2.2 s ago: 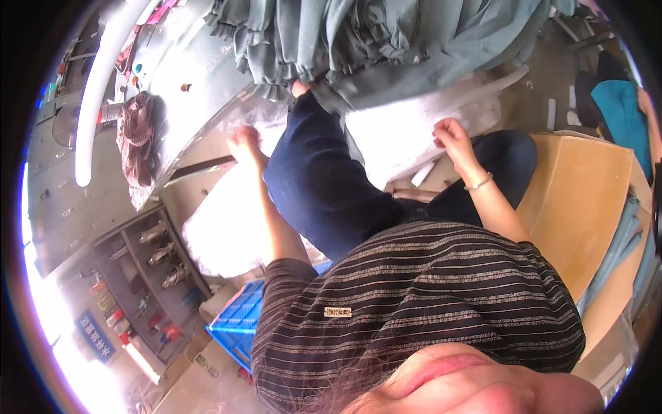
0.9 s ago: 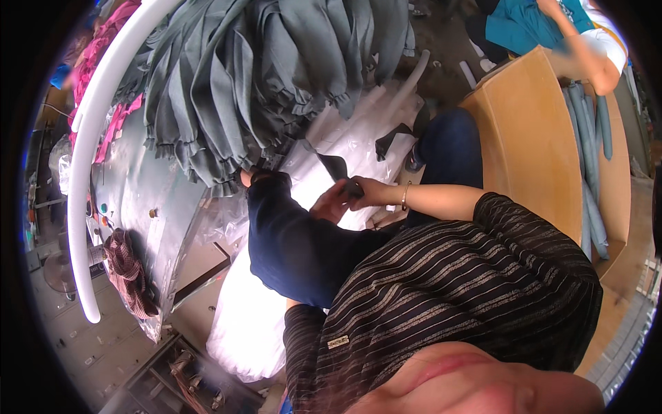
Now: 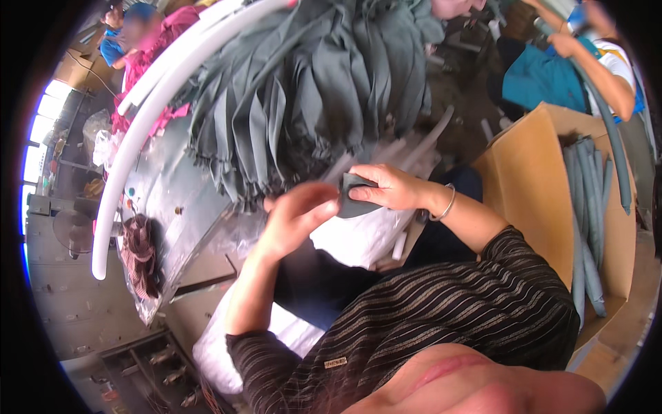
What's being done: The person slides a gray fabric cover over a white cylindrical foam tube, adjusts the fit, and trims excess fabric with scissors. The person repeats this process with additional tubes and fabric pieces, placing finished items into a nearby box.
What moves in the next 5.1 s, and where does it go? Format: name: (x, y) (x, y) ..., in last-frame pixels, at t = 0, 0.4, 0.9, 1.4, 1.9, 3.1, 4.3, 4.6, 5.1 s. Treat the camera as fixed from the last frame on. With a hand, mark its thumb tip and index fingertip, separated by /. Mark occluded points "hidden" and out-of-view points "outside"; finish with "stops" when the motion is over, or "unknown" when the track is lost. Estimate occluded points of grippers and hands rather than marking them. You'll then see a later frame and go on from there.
gray fabric sleeve: (356, 197) (330, 179) (380, 189) (385, 146) (375, 171) (366, 164) (367, 177) (364, 177) (371, 179)
left hand: (329, 204)/(330, 200) (301, 151)/(346, 135) (374, 230)/(379, 231) (351, 206)/(353, 186) (349, 136)/(354, 133) (352, 149)/(352, 150) (350, 165)/(348, 164) (350, 159)/(348, 158) (359, 159)/(351, 157)
right hand: (353, 192)/(351, 180) (362, 235)/(367, 227) (399, 118)/(372, 122) (409, 69)/(397, 65) (361, 117)/(325, 123) (366, 147)/(360, 149) (364, 166)/(370, 161) (360, 155)/(360, 152) (361, 154)/(371, 151)

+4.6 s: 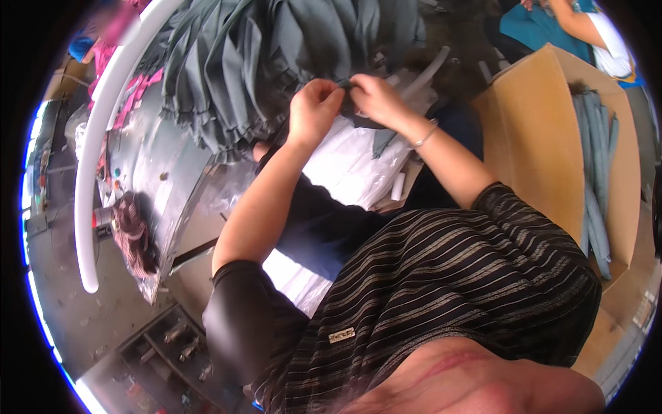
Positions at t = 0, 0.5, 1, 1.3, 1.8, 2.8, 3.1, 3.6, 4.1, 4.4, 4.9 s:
gray fabric sleeve: (357, 112) (364, 113) (351, 108) (354, 103) (346, 110) (340, 122) (324, 121) (338, 135) (335, 125) (325, 142) (326, 146)
left hand: (340, 93)/(337, 92) (349, 91)/(341, 91) (336, 100)/(330, 91) (333, 93)/(327, 84) (329, 103)/(321, 92) (349, 144)/(346, 84) (333, 105)/(334, 93) (352, 124)/(356, 98) (354, 122)/(356, 103) (337, 144)/(352, 121) (349, 140)/(346, 110)
right hand: (351, 89)/(350, 85) (351, 88)/(363, 83) (352, 96)/(361, 94) (348, 90)/(358, 89) (337, 100)/(349, 96) (343, 108)/(337, 102) (322, 100)/(327, 82) (326, 107)/(337, 92) (331, 113)/(350, 102) (328, 132)/(352, 119) (331, 130)/(344, 123)

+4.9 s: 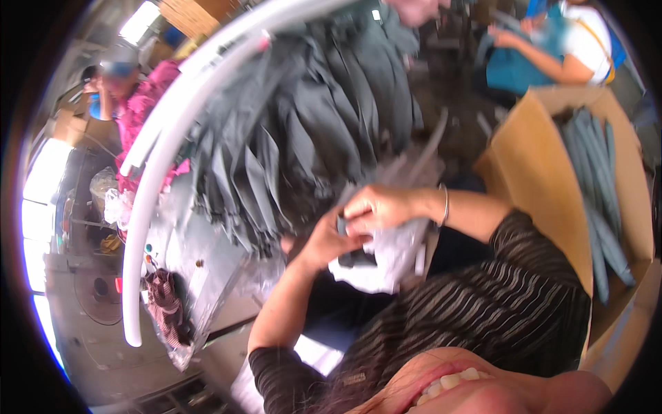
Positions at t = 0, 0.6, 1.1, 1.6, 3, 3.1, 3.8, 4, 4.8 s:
gray fabric sleeve: (350, 243) (320, 219) (312, 224) (330, 210) (298, 192) (296, 189) (302, 174) stops
white foam tube: (426, 157) (426, 157) (402, 198) (412, 179) (416, 144) (426, 155) (414, 128) (418, 170) (435, 177)
left hand: (369, 235)/(365, 208) (326, 233)/(323, 231) (321, 231)/(315, 229) (339, 226)/(339, 213) (303, 173)/(277, 161) (301, 173)/(276, 162) (317, 167)/(292, 160) (311, 167)/(282, 159) (315, 174)/(285, 162)
right hand: (353, 232)/(364, 223) (403, 199)/(399, 196) (415, 176)/(420, 184) (445, 104)/(447, 106) (383, 145)/(368, 109) (378, 152)/(366, 111) (334, 98)/(300, 77) (366, 161)/(336, 123) (343, 166)/(348, 153)

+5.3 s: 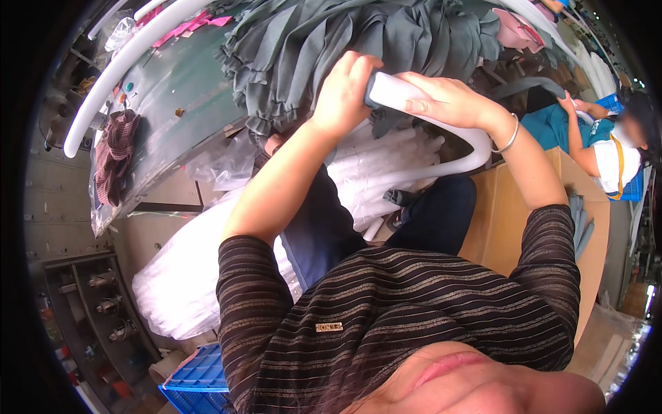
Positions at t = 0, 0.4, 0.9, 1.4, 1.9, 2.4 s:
gray fabric sleeve: (370, 91) (379, 89) (375, 84) (378, 79) (347, 56) (322, 64)
white foam tube: (479, 147) (477, 151) (467, 135) (465, 116) (450, 125) (457, 134)
left hand: (367, 92)/(379, 64) (371, 93)/(382, 59) (380, 82)/(374, 78) (379, 74)/(375, 73) (360, 50)/(377, 54) (372, 56)/(381, 54)
right hand: (405, 102)/(401, 85) (396, 88)/(394, 81) (386, 84)/(399, 69) (384, 78)/(393, 64) (396, 67)/(400, 55) (376, 84)/(393, 59)

